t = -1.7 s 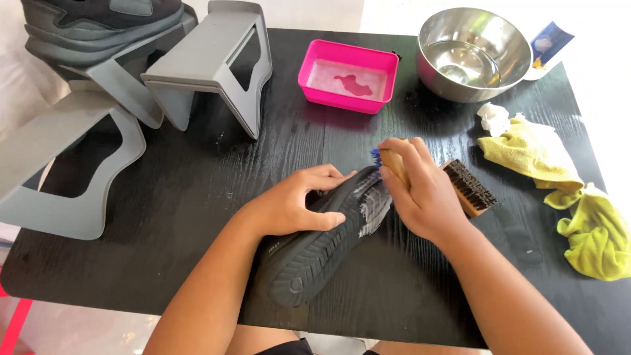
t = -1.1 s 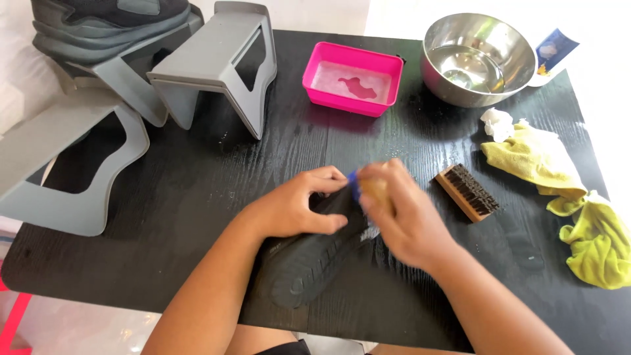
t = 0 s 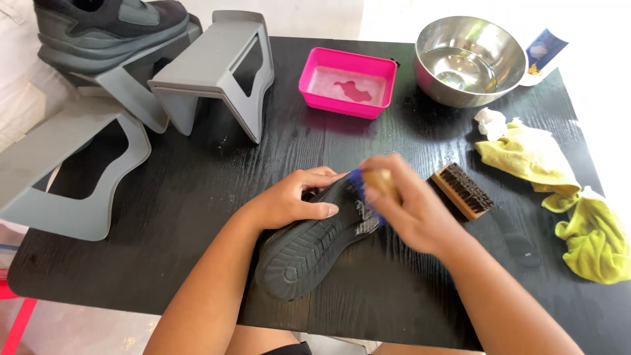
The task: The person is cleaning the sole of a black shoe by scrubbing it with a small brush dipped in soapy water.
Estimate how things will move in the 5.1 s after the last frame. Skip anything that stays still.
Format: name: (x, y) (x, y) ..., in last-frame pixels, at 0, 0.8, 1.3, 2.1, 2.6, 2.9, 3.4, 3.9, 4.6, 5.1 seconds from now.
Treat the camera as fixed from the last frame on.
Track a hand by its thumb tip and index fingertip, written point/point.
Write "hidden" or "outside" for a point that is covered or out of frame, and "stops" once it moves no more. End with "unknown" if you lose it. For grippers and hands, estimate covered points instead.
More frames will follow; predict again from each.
black shoe: (319, 235) (317, 238) (319, 237) (323, 234) (319, 235) (322, 233) (309, 220) (313, 222) (318, 231) (319, 230)
wooden brush with blue bristles: (376, 189) (361, 198) (368, 182) (388, 171) (381, 180) (391, 171) (358, 202) (376, 178) (369, 181) (386, 168)
left hand: (338, 211)/(352, 182) (339, 213)/(352, 178) (338, 210)/(352, 179) (337, 208)/(351, 176) (338, 210)/(350, 173) (338, 210)/(350, 175) (326, 185)/(341, 162) (328, 189)/(341, 162) (333, 200)/(346, 170) (335, 203)/(348, 173)
right hand: (372, 191)/(360, 171) (357, 203)/(343, 187) (364, 188)/(357, 155) (384, 175)/(376, 143) (374, 184)/(366, 160) (385, 174)/(380, 144) (349, 211)/(342, 178) (372, 185)/(364, 156) (362, 188)/(356, 162) (379, 172)/(373, 146)

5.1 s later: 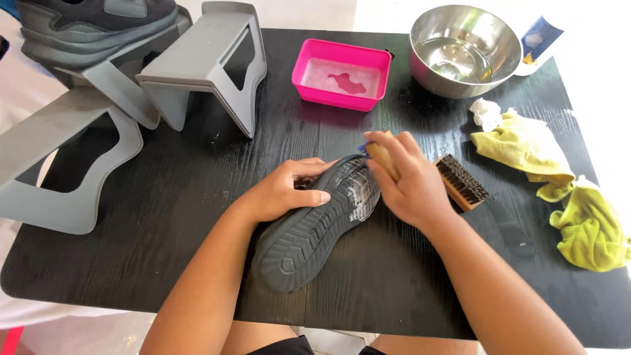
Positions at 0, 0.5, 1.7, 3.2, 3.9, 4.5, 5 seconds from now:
black shoe: (314, 224) (315, 232) (319, 237) (320, 227) stops
wooden brush with blue bristles: (381, 160) (361, 168) (371, 151) (383, 149) (387, 154) (393, 146) (387, 155)
left hand: (329, 197)/(342, 166) (332, 201)/(341, 169) (341, 212)/(353, 169) (336, 204)/(341, 161) unknown
right hand: (374, 164)/(367, 138) (354, 170)/(347, 142) (367, 152)/(363, 119) (373, 151)/(377, 118) (379, 158)/(379, 128) (385, 146)/(390, 113) (379, 160)/(382, 125)

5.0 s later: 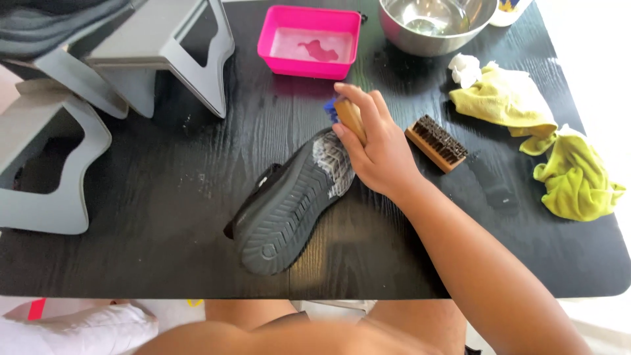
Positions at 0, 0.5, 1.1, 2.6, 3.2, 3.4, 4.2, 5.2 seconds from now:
black shoe: (293, 202) (293, 202) (290, 204) (292, 200) (286, 204) (287, 189) stops
wooden brush with blue bristles: (347, 119) (344, 118) (348, 120) (348, 127) (326, 152) (357, 126) (340, 142) (344, 116)
left hand: (444, 305)/(410, 316) (289, 112)/(279, 142) (300, 178)/(310, 132) (294, 173)/(303, 147) (295, 174)/(304, 146) (294, 161)/(310, 140) stops
right hand: (339, 124)/(339, 87) (338, 124)/(336, 86) (344, 126)/(338, 87) (346, 145)/(325, 109) (330, 160)/(308, 128) (352, 143)/(336, 102) (337, 149)/(318, 110) (342, 130)/(325, 95)

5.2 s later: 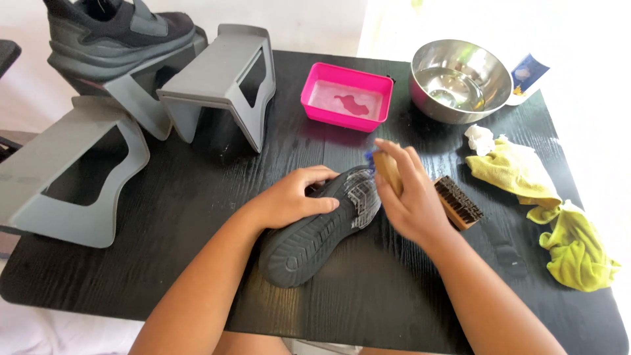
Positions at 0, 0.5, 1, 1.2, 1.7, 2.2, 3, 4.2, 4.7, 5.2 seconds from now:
wooden brush with blue bristles: (385, 172) (367, 198) (371, 183) (380, 179) (365, 197) (385, 171) (389, 175) (372, 194) (364, 198) (374, 188)
right hand: (382, 183)/(370, 151) (366, 200)/(353, 166) (371, 192)/(358, 160) (378, 191)/(367, 158) (370, 197)/(356, 168) (383, 181)/(375, 144) (388, 181)/(384, 144) (373, 199)/(362, 165) (370, 201)/(354, 170) (374, 195)/(364, 161)

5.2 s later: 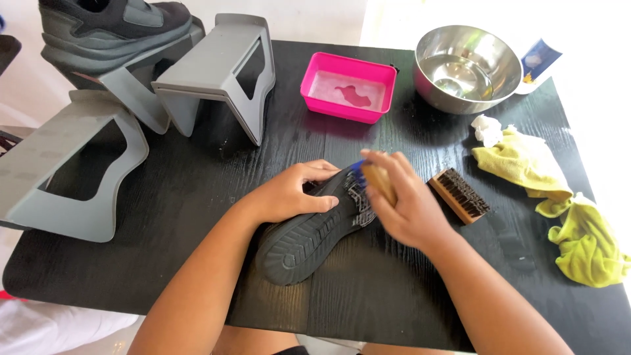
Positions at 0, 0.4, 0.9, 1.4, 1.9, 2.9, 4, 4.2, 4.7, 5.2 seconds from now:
wooden brush with blue bristles: (375, 182) (380, 181) (369, 189) (379, 173) (387, 175) (375, 188) (377, 191) (383, 174) (388, 171) (378, 187)

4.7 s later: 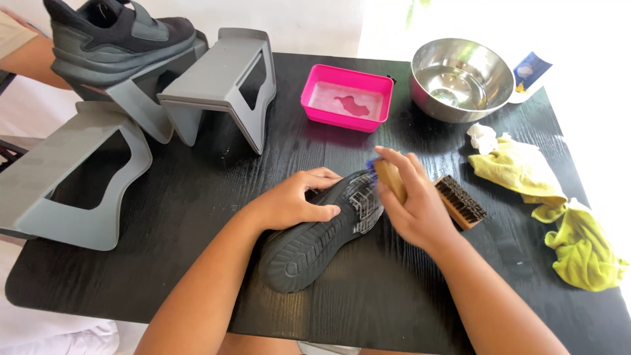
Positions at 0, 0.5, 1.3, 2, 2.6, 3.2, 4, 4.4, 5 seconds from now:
wooden brush with blue bristles: (387, 178) (377, 194) (379, 192) (389, 175) (360, 191) (382, 170) (384, 176) (385, 176) (378, 186)
left hand: (340, 213)/(350, 188) (341, 214)/(353, 190) (342, 216)/(353, 191) (340, 213)/(351, 188) (341, 220)/(352, 194) (341, 219)/(352, 192) (339, 214)/(349, 190) (337, 210)/(349, 187) (332, 202)/(344, 184)
right hand: (382, 189)/(372, 157) (376, 200)/(363, 165) (375, 200)/(359, 170) (385, 184)/(376, 152) (362, 189)/(354, 162) (377, 177)/(369, 147) (378, 187)/(368, 155) (383, 187)/(371, 154) (379, 194)/(362, 166)

